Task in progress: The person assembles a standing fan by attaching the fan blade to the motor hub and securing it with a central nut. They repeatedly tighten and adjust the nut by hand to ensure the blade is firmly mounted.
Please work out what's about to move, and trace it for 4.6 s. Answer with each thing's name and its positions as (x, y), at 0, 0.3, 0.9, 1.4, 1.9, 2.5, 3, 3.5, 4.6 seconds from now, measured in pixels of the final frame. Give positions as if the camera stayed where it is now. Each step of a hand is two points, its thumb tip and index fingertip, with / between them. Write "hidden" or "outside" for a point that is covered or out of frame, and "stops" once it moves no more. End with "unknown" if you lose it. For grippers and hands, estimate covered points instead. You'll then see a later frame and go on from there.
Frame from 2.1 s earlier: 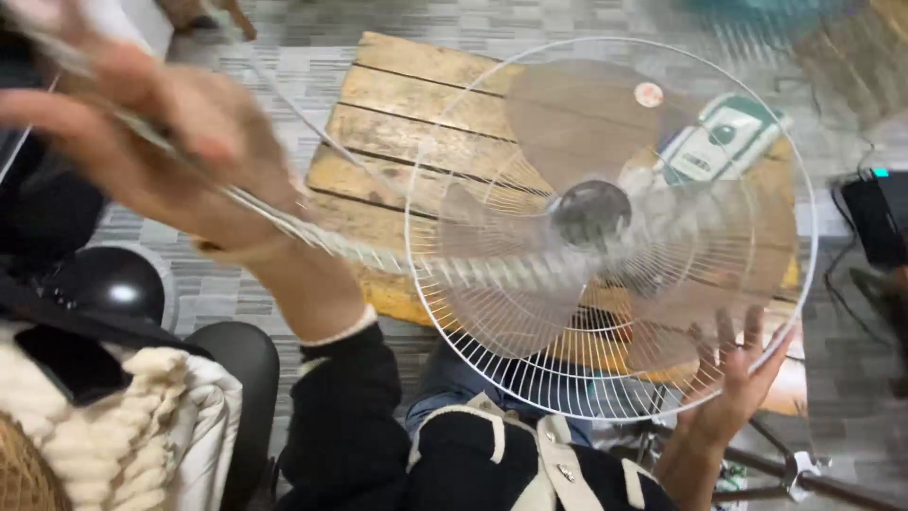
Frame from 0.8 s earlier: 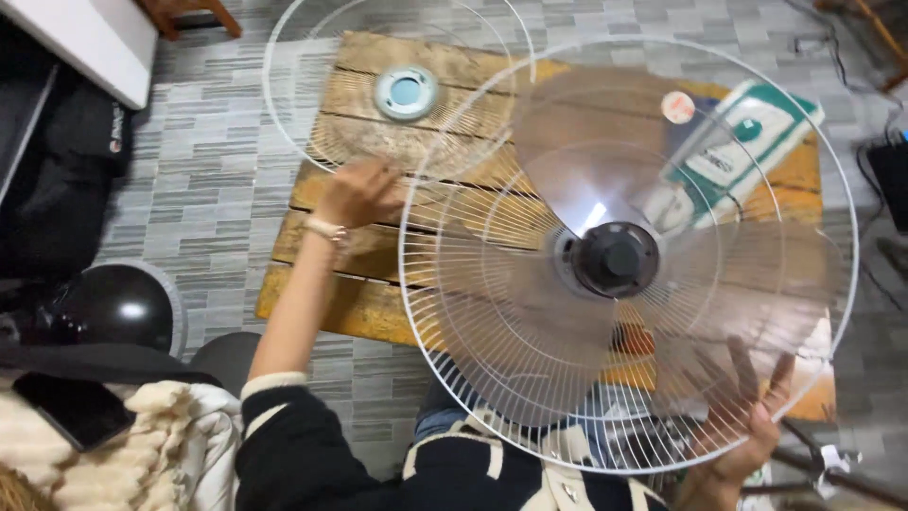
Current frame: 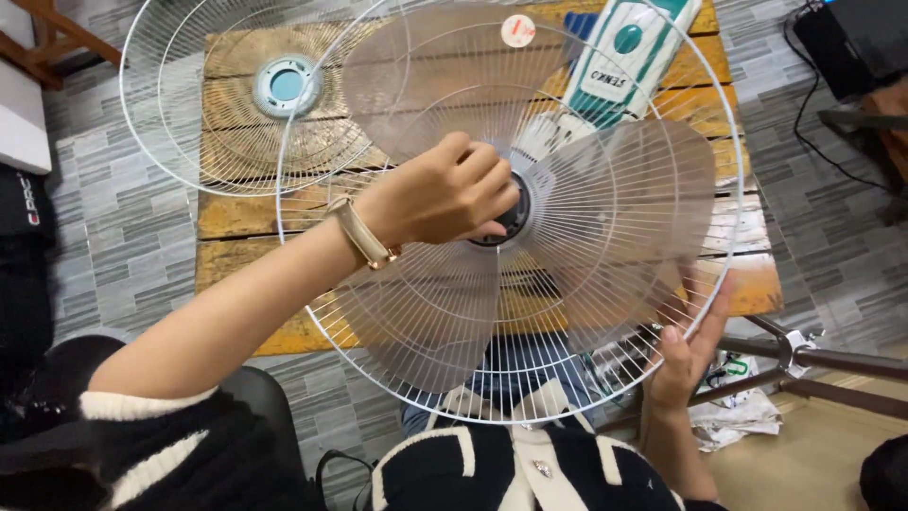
black fan blade nut: (495, 207) (491, 201) (499, 205) (498, 200) (500, 196) (486, 196) (478, 199) stops
left hand: (507, 231)/(490, 187) (498, 221)/(470, 189) (512, 215)/(474, 193) (511, 208)/(473, 192) (505, 194)/(477, 196) (476, 293)/(415, 283) (481, 292)/(437, 299) (484, 293)/(442, 278) (490, 294)/(449, 288)
right hand: (668, 328)/(733, 273) (662, 337)/(730, 275) (661, 342)/(688, 291) (551, 305)/(558, 295) (542, 305)/(549, 301) (537, 277)/(583, 275) (454, 206)/(483, 179) (456, 212)/(496, 179) (449, 190)/(484, 187)

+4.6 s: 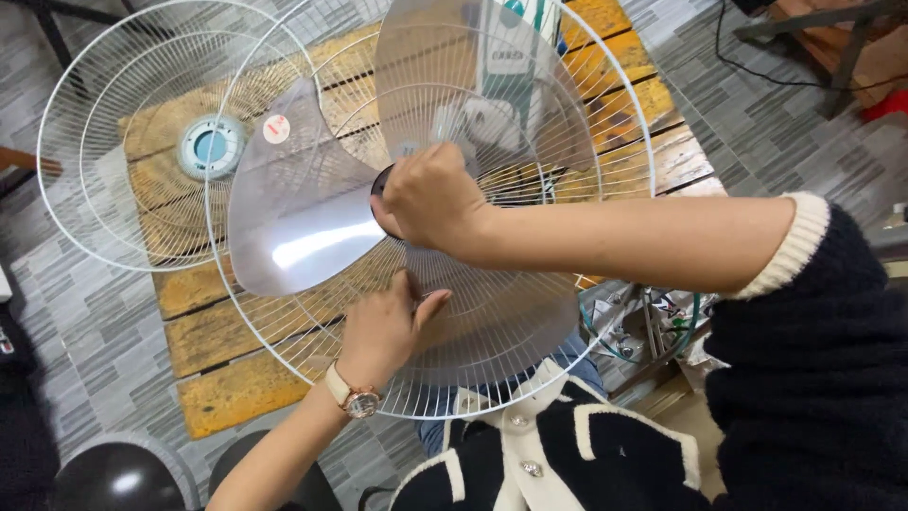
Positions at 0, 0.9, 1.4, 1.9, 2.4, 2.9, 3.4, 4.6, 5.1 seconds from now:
black fan blade nut: (407, 202) (411, 207) (397, 200) (406, 206) (399, 211) (416, 206) (412, 198) (419, 200) (425, 207)
left hand: (448, 295)/(411, 300) (438, 315)/(398, 300) (423, 312)/(388, 289) (425, 306)/(392, 294) (426, 307)/(395, 295) (429, 307)/(395, 298) (433, 302)/(400, 293) (447, 210)/(398, 203) (451, 227)/(414, 200)
right hand: (380, 207)/(413, 194) (401, 223)/(423, 191) (390, 230)/(405, 191) (398, 214)/(420, 195) (402, 234)/(411, 182) (411, 226)/(431, 186) (396, 210)/(421, 177) (506, 310)/(495, 264) (495, 314)/(480, 315)

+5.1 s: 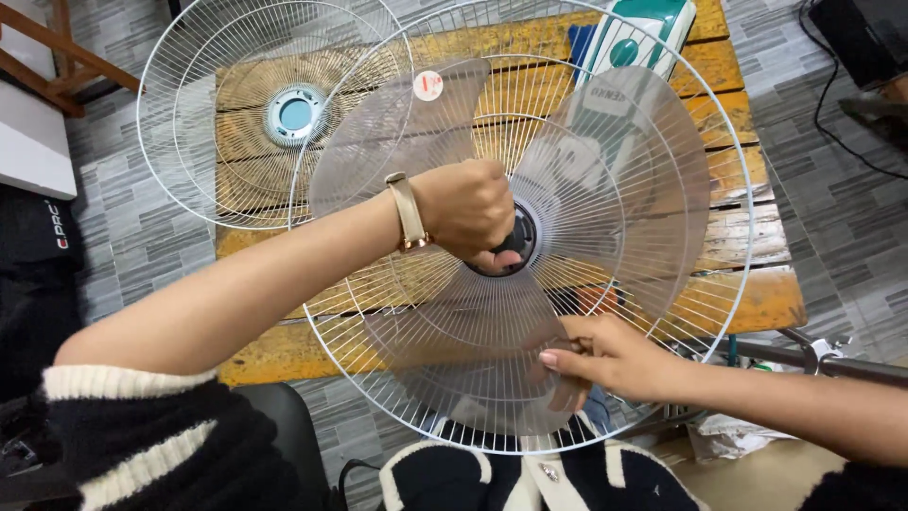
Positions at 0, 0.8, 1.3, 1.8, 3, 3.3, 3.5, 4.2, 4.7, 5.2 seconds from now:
left hand: (517, 260)/(487, 223) (499, 299)/(446, 281) (510, 292)/(485, 287) (499, 290)/(478, 189) (487, 283)/(485, 193) (497, 280)/(484, 191) (498, 276)/(479, 190) (503, 271)/(476, 190) (502, 279)/(470, 188) (487, 304)/(468, 288)
right hand: (542, 360)/(526, 355) (473, 264)/(527, 244) (468, 231)/(517, 223) (467, 235)/(505, 213) (471, 249)/(493, 218) (472, 241)/(497, 216) (473, 238)/(497, 215) (476, 234)/(500, 210) (556, 243)/(589, 207) outside

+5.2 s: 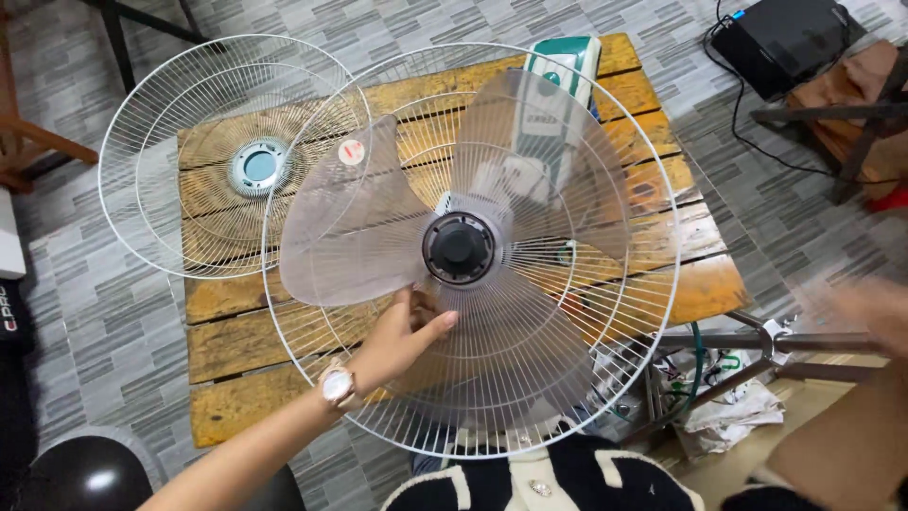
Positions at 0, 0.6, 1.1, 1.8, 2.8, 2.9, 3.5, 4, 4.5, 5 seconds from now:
translucent gray three-wing fan blade: (460, 250) (455, 250) (454, 254) (453, 246) (448, 247) (446, 246) (450, 249) (449, 251) (450, 258) (439, 266)
left hand: (455, 316)/(437, 306) (443, 266)/(432, 231) (453, 276)/(443, 237) (454, 264)/(442, 244) (459, 250)/(440, 243) (457, 246)/(442, 240) (465, 241)/(445, 240) (468, 233)/(447, 235) outside/(258, 451) (208, 480)/(231, 485)
right hand: (841, 299)/(832, 241) (714, 338)/(707, 334) (565, 330)/(550, 292) (455, 308)/(454, 306) (471, 297)/(459, 299) (468, 297)/(457, 299) (474, 298)/(463, 300) (470, 294)/(458, 296) (484, 296)/(466, 297) (588, 354)/(565, 322)

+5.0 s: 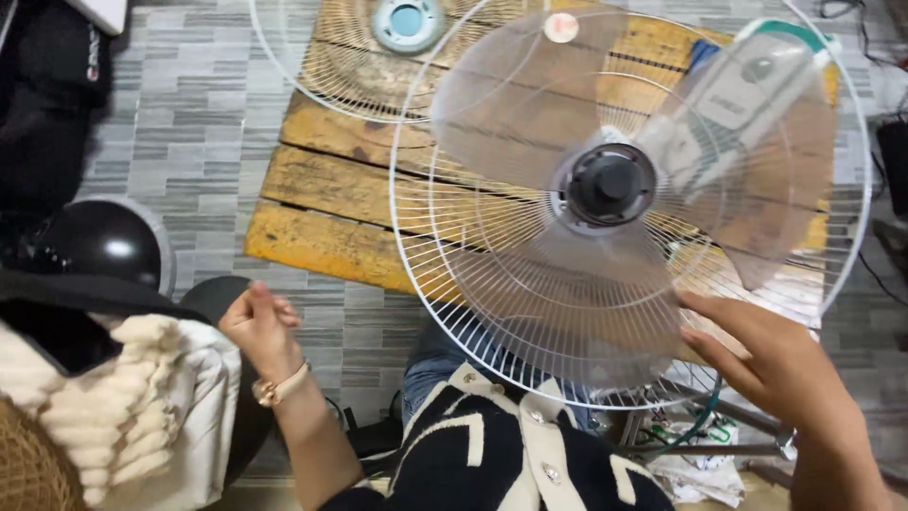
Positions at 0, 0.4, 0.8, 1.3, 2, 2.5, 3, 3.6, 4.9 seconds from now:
translucent gray three-wing fan blade: (609, 186) (609, 186) (609, 186) (609, 186) (609, 186) (602, 179) (598, 175) (601, 168) (606, 154)
black fan blade nut: (614, 180) (614, 180) (614, 180) (614, 180) (614, 180) (603, 164) (599, 170) (598, 172) (604, 167)
left hand: (266, 281)/(281, 296) (305, 284)/(312, 298) (381, 268)/(353, 237) (389, 263)/(365, 231) (520, 366)/(490, 272) (601, 351)/(617, 339) (594, 349)/(600, 343) (567, 344)/(585, 330) (478, 293)/(504, 292)
right hand: (688, 343)/(675, 304) (843, 404)/(818, 422) (839, 404)/(826, 395) (870, 444)/(843, 423) (646, 197)/(682, 196) (567, 148)/(633, 179) (563, 160)/(630, 172) (568, 172)/(625, 170) (571, 172)/(608, 166)

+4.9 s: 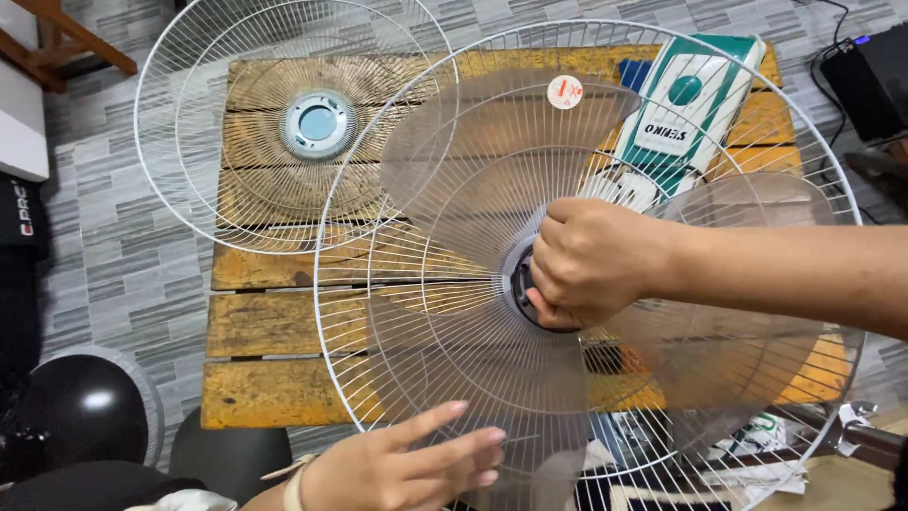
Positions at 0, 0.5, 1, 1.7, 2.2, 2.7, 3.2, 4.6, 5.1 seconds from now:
translucent gray three-wing fan blade: (560, 281) (545, 280) (524, 262) (534, 279) (538, 285) (529, 283) (532, 290) (539, 257) (539, 257)
black fan blade nut: (563, 280) (554, 284) (534, 269) (546, 289) stops
left hand: (460, 486)/(491, 468) outside/(532, 488) outside/(596, 509) outside outside/(508, 498) (496, 510)/(508, 490) outside/(498, 496) unknown
right hand: (528, 294)/(567, 273) (519, 274)/(564, 281) (510, 250)/(553, 278) (520, 283)/(565, 298) (517, 282)/(565, 293) (507, 294)/(574, 300) outside/(898, 464) (882, 438)/(837, 468) (854, 437)/(813, 468)

